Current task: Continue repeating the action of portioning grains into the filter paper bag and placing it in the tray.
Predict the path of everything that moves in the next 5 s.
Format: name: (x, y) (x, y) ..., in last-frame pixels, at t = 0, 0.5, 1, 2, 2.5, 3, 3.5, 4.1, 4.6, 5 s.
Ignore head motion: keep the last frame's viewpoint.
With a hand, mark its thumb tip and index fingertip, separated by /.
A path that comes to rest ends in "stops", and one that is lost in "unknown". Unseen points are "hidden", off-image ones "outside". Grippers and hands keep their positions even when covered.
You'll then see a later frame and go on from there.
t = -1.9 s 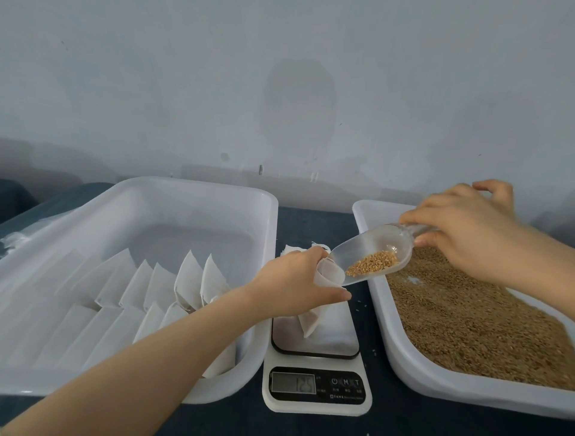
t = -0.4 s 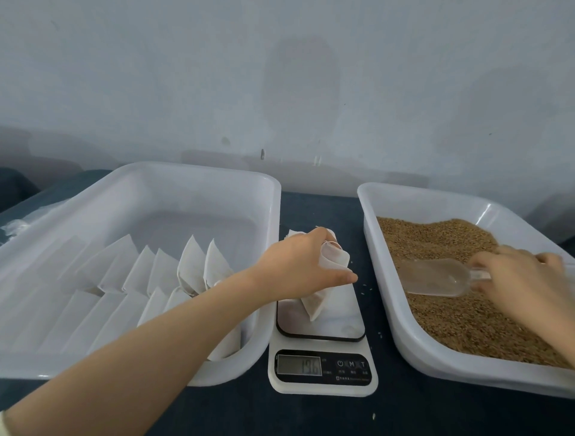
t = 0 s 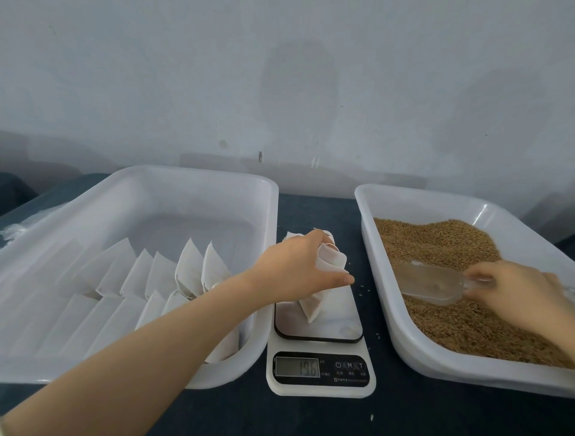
clear plastic scoop: (433, 283) (444, 282) (439, 282) (377, 238) (377, 239) (412, 246) (449, 285) (456, 287) (456, 287) (449, 284)
white filter paper bag: (320, 286) (320, 287) (320, 286) (314, 291) (314, 293) (315, 289) (316, 284) (315, 280) (323, 267) (322, 272)
left hand: (354, 271)/(334, 242) (353, 272)/(333, 242) (352, 272)/(333, 244) (350, 271)/(333, 239) (351, 271)/(334, 240) (349, 268)/(333, 243) (343, 259)/(331, 238) (301, 244)/(322, 236) (302, 252)/(311, 232) (302, 256)/(314, 238)
right hand: (455, 284)/(454, 276) (473, 289)/(469, 275) (464, 293)/(461, 281) (413, 222)/(401, 203) (412, 224)/(399, 205) (450, 261)/(444, 239) (464, 283)/(471, 258) (329, 262)/(332, 256) (344, 253)/(342, 243) (478, 306)/(481, 284)

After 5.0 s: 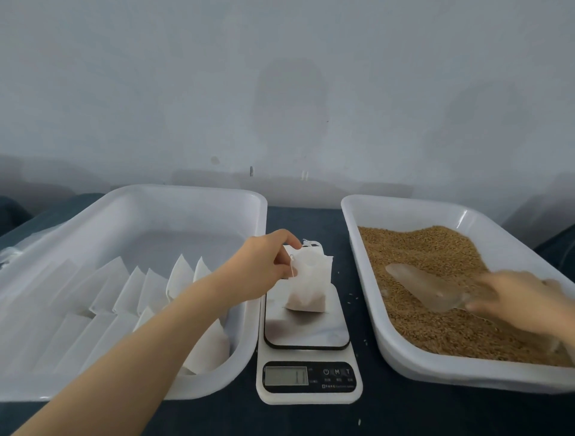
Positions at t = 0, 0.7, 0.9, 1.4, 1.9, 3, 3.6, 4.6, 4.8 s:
clear plastic scoop: (431, 289) (409, 286) (421, 285) (443, 278) (374, 240) (401, 251) (421, 288) (426, 288) (426, 288)
white filter paper bag: (309, 281) (310, 282) (310, 283) (309, 283) (308, 282) (308, 284) (315, 289) (308, 293) (306, 293)
left hand: (289, 267)/(300, 250) (288, 266)/(295, 257) (287, 266)/(295, 257) (289, 267)/(294, 259) (290, 260)/(293, 261) (301, 261)/(295, 260) (316, 279)/(294, 279) (310, 271)/(305, 269) (311, 271)/(306, 267)
right hand: (460, 308)/(462, 287) (447, 296)/(433, 273) (462, 298)/(447, 275) (495, 301)/(477, 273) (427, 243)/(409, 217) (446, 276)/(432, 254) (445, 295)/(449, 268) (325, 275)/(322, 279) (325, 275)/(321, 273)

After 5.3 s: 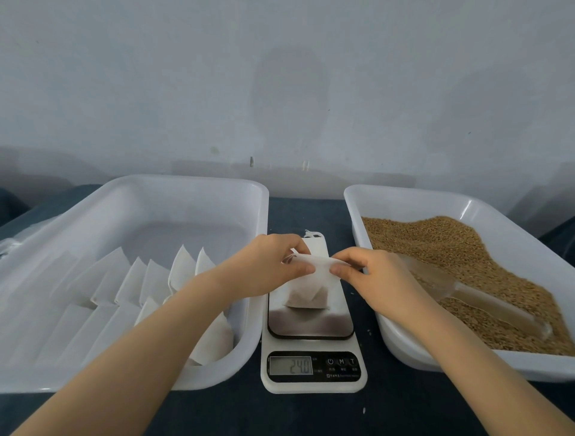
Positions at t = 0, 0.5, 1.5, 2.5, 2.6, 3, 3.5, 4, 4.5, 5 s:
white filter paper bag: (310, 282) (309, 282) (227, 244) (222, 264) stops
white filter paper bag: hidden hidden (303, 247) (310, 233) (307, 234) (321, 211) (337, 231) (318, 239) (324, 244) (322, 228)
left hand: (315, 260)/(310, 255) (317, 261)/(310, 255) (213, 231)/(213, 245) (291, 227)/(294, 240) (285, 225)/(293, 237) (305, 225)/(301, 214) (321, 242)/(325, 246) (328, 256)/(314, 261) (321, 246)/(316, 256) (329, 240)/(320, 250)
right hand: (329, 263)/(325, 261) (329, 264)/(325, 263) (356, 237)/(345, 232) (304, 254)/(301, 250) (306, 252)/(303, 252) (339, 202)/(330, 209) (349, 218)/(337, 225) (318, 242)/(320, 244) (337, 239)/(329, 237) (332, 242)/(325, 257)

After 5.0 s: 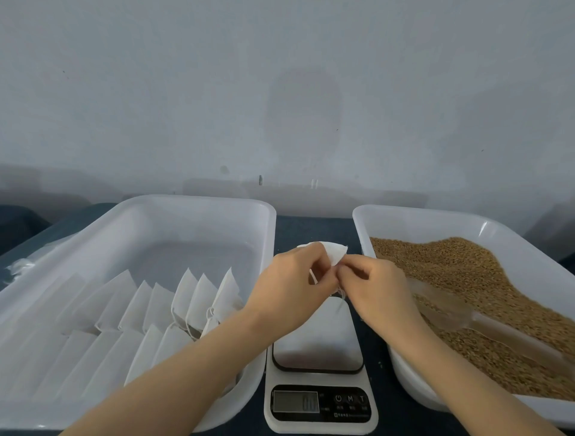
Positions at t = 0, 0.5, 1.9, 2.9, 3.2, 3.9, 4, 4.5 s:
clear plastic scoop: (442, 307) (442, 307) (438, 288) (426, 276) (436, 281) (405, 280) (404, 283) (393, 287)
white filter paper bag: (329, 254) (335, 259) (332, 295) stops
left hand: (336, 268)/(326, 278) (312, 246)/(307, 234) (348, 313)/(344, 270) (350, 314)/(346, 269) (350, 314)/(347, 268) (351, 312)/(345, 265) (350, 312)/(344, 265) (352, 314)/(345, 270)
right hand: (339, 269)/(332, 286) (351, 265)/(342, 250) (463, 288)/(478, 304) (445, 287)/(454, 289) (465, 295)/(461, 284) (450, 294)/(431, 271) (446, 295)/(429, 274) (423, 292)/(411, 271)

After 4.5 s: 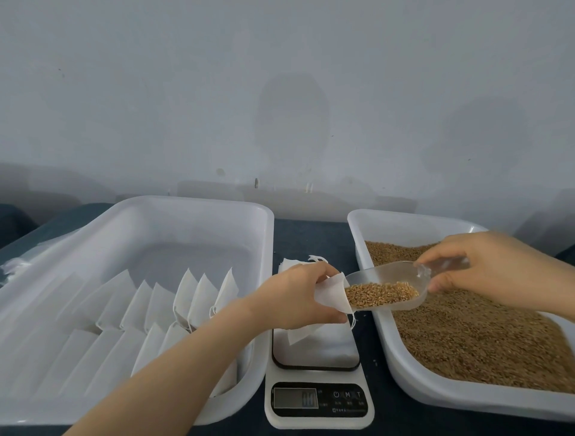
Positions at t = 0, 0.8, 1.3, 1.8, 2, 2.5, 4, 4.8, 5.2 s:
clear plastic scoop: (390, 287) (379, 265) (358, 254) (448, 310) (435, 319) (445, 324) (407, 276) (369, 262) (362, 261)
left hand: (350, 313)/(342, 272) (353, 303)/(339, 267) (339, 302)/(326, 269) (338, 299)/(327, 271) (338, 300)/(328, 269) (340, 300)/(329, 269) (342, 298)/(331, 266) (347, 292)/(328, 267) (322, 280)/(327, 267)
right hand: (418, 291)/(407, 271) (393, 258)/(382, 230) (390, 236)/(387, 228) (474, 328)/(470, 308) (453, 330)/(451, 311) (476, 346)/(468, 325) (440, 287)/(428, 265) (386, 246)/(375, 222) (385, 245)/(374, 224)

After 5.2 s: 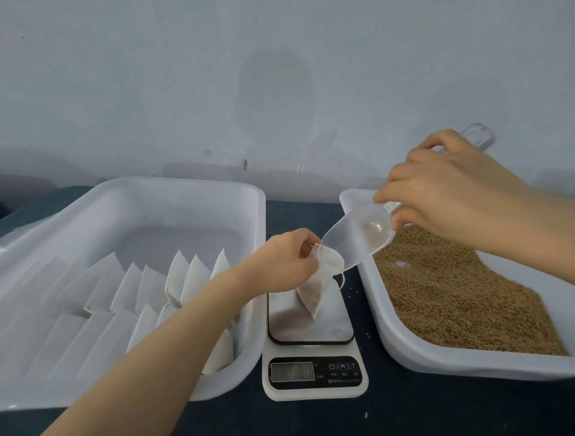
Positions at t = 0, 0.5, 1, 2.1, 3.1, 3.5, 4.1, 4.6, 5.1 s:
clear plastic scoop: (359, 236) (413, 271) (424, 279) stops
white filter paper bag: (319, 280) (322, 268) (324, 262) (315, 275) (315, 276) (308, 260) (84, 240) (97, 244) (97, 244)
left hand: (317, 258)/(321, 245) (314, 244)/(305, 252) (308, 238)/(306, 245) (304, 258)/(312, 248) (314, 265)/(317, 250) (302, 246)/(292, 261) (73, 231)/(72, 241) (189, 204)/(196, 203) (296, 264)/(295, 259)
right hand: (381, 221)/(370, 200) (430, 286)/(441, 296) (327, 270)/(330, 247) (327, 265)/(326, 259) (326, 262)/(327, 262) (340, 237)/(330, 239) (321, 265)/(311, 273) (324, 262)/(314, 271) (337, 243)/(328, 249)

